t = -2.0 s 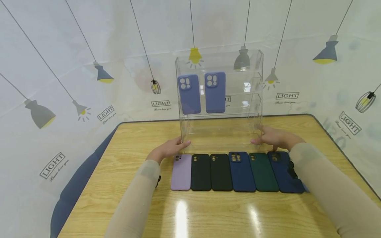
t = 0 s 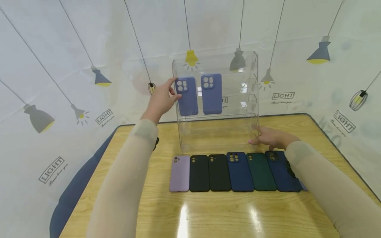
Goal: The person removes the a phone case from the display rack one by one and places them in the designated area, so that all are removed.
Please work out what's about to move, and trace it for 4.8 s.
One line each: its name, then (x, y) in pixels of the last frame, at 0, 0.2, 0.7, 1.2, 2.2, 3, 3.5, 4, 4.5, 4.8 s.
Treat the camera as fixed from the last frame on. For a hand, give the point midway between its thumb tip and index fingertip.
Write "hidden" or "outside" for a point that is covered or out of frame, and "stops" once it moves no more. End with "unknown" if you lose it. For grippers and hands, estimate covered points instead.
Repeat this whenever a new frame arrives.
periwinkle blue phone case: (187, 97) (189, 97) (190, 98) (189, 92) (162, 120) (158, 169) (161, 172) stops
left hand: (182, 87) (184, 88) (183, 88) (180, 83) (154, 108) (156, 150) (158, 155) stops

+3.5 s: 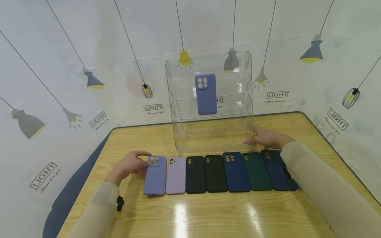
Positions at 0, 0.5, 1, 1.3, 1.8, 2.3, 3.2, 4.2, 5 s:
periwinkle blue phone case: (206, 95) (206, 95) (206, 95) (206, 95) (206, 95) (206, 95) (206, 94) (206, 95) (197, 88)
left hand: (154, 157) (155, 159) (155, 159) (155, 158) (164, 124) (191, 82) (199, 84) (199, 86) (188, 81)

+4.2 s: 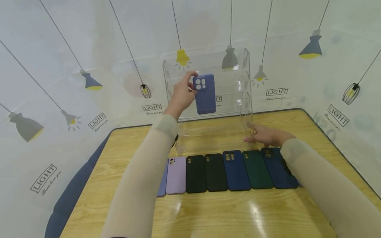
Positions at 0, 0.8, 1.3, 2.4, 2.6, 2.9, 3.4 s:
periwinkle blue phone case: (205, 94) (195, 87) (166, 109) (136, 175) (137, 176) stops
left hand: (197, 85) (186, 80) (158, 98) (136, 158) (137, 159) (139, 161) (138, 162)

